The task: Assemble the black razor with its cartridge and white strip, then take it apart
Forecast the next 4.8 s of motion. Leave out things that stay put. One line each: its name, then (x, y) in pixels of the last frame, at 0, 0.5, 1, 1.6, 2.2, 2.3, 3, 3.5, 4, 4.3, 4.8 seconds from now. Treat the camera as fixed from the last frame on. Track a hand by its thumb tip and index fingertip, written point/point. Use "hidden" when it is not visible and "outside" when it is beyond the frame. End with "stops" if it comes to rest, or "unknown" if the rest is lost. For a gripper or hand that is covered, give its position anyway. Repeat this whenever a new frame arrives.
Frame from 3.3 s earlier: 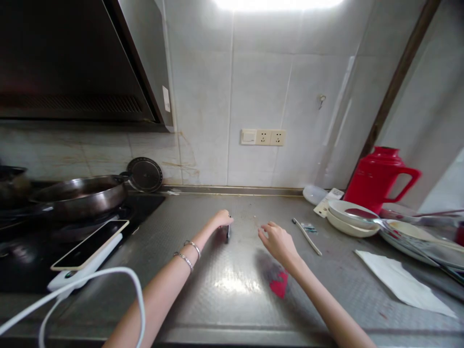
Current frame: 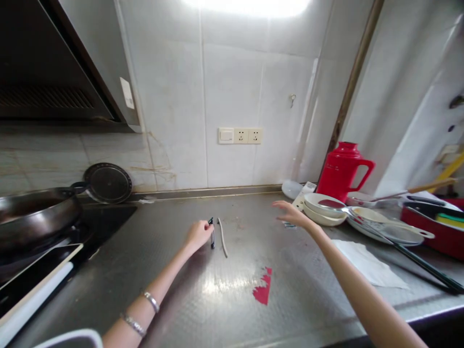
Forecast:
clear pack of spare cartridges: (289, 224) (289, 223) (278, 216) (231, 227) stops
left hand: (213, 225)/(209, 234) (220, 223)/(216, 232) (221, 226)/(219, 228) (206, 234)/(207, 235) (201, 236)/(203, 236) (200, 234)/(202, 235) (182, 229)/(182, 224) (181, 229)/(181, 226) (210, 226)/(209, 228) (216, 230)/(211, 231) (211, 222)/(208, 227)
right hand: (278, 217)/(271, 207) (299, 227)/(286, 217) (286, 221)/(279, 212) (240, 231)/(232, 219) (237, 233)/(229, 223) (236, 232)/(229, 222) (257, 223)/(254, 220) stops

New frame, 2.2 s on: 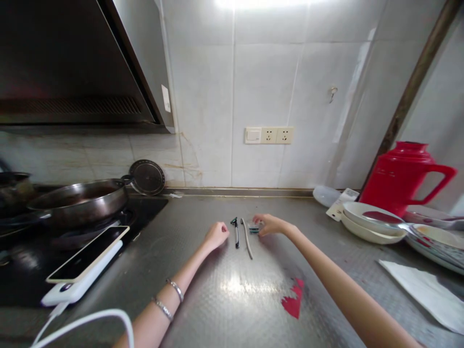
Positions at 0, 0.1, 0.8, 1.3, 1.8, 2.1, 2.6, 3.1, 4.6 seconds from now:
black and silver razor handle: (236, 235) (236, 235) (236, 235) (236, 235) (236, 235) (237, 235) (232, 228) (226, 221) hidden
dark razor cartridge: (234, 220) (234, 220) (234, 220) (234, 220) (234, 220) (235, 219) (233, 213) (228, 207) hidden
left hand: (226, 233)/(228, 234) (224, 231)/(226, 232) (208, 224)/(207, 219) (207, 224)/(207, 221) (235, 225)/(233, 227) (240, 229)/(235, 229) (236, 221)/(233, 226) (230, 213)/(231, 216) unknown
right hand: (261, 235)/(254, 224) (261, 234)/(253, 223) (284, 228)/(280, 224) stops

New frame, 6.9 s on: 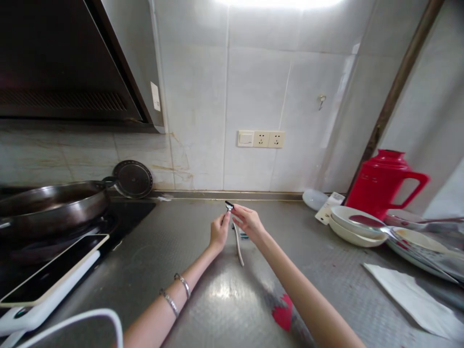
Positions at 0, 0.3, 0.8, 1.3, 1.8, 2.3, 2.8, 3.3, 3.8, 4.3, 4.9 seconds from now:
black and silver razor handle: (225, 217) (226, 217) (225, 215) (220, 204) (220, 203) (219, 201) (222, 201) (226, 203) (228, 206) stops
white toothbrush with dark bristles: (238, 244) (238, 244) (238, 244) (238, 244) (238, 244) (239, 243) (252, 197) (261, 191) (252, 196) (249, 197) (253, 194)
dark razor cartridge: (229, 204) (231, 205) (233, 206) (228, 213) (223, 220) (223, 220) (223, 220) (223, 220) (223, 220) hidden hidden
left hand: (229, 213)/(229, 224) (229, 214)/(229, 226) (228, 211)/(227, 224) (221, 201)/(223, 214) (219, 199)/(225, 209) (222, 198)/(224, 204) (228, 198)/(226, 198) (234, 207)/(228, 206) (236, 212)/(229, 210) stops
right hand: (236, 207)/(233, 206) (237, 208)/(234, 206) (237, 206)/(234, 206) (226, 218)/(223, 217) (235, 221)/(238, 227) (236, 247)/(242, 250) (257, 203)/(259, 211) (267, 194)/(266, 202) (256, 197)/(253, 199) stops

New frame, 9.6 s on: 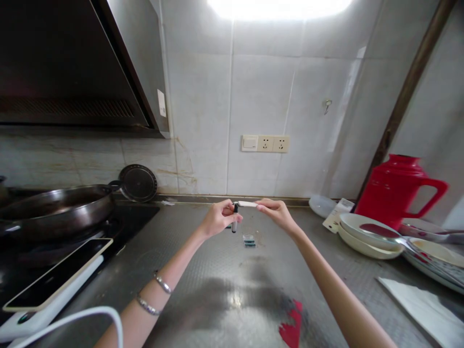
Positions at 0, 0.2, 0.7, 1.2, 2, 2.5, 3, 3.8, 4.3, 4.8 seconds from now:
black and silver razor handle: (235, 217) (234, 215) (234, 216) (235, 215) (230, 211) (227, 206) (226, 208) (227, 206) stops
white toothbrush with dark bristles: (254, 205) (255, 203) (254, 205) (254, 205) (259, 189) (250, 194) (242, 201) (244, 218) (247, 213) (241, 212)
left hand: (242, 218)/(235, 214) (242, 219)/(236, 215) (242, 220)/(235, 217) (242, 219)/(235, 215) (237, 209)/(233, 210) (232, 206)/(231, 209) stops
right hand: (258, 207)/(253, 208) (258, 206)/(253, 208) (258, 208)/(253, 210) (257, 207)/(252, 208) (259, 198)/(255, 197) (252, 202)/(247, 198) (243, 208)/(241, 197) (245, 225)/(245, 210) (246, 224)/(247, 210) (241, 221)/(244, 208)

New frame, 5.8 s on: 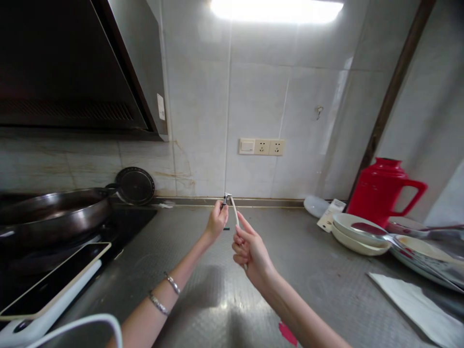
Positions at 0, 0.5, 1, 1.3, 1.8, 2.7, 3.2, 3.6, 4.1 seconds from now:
black and silver razor handle: (223, 205) (224, 207) (225, 205) (225, 204) (227, 208) (233, 210) (232, 209) (235, 211) (238, 215)
white toothbrush with dark bristles: (236, 218) (237, 213) (232, 216) (243, 200) (262, 194) (252, 204) (249, 209) (250, 208) (253, 207)
right hand: (238, 222)/(239, 210) (234, 222)/(237, 209) (232, 225)/(235, 211) (244, 209)/(243, 195) (265, 197)/(259, 196) (256, 202)/(251, 212) (253, 207)/(251, 218) (252, 205)/(253, 217) (256, 205)/(258, 216)

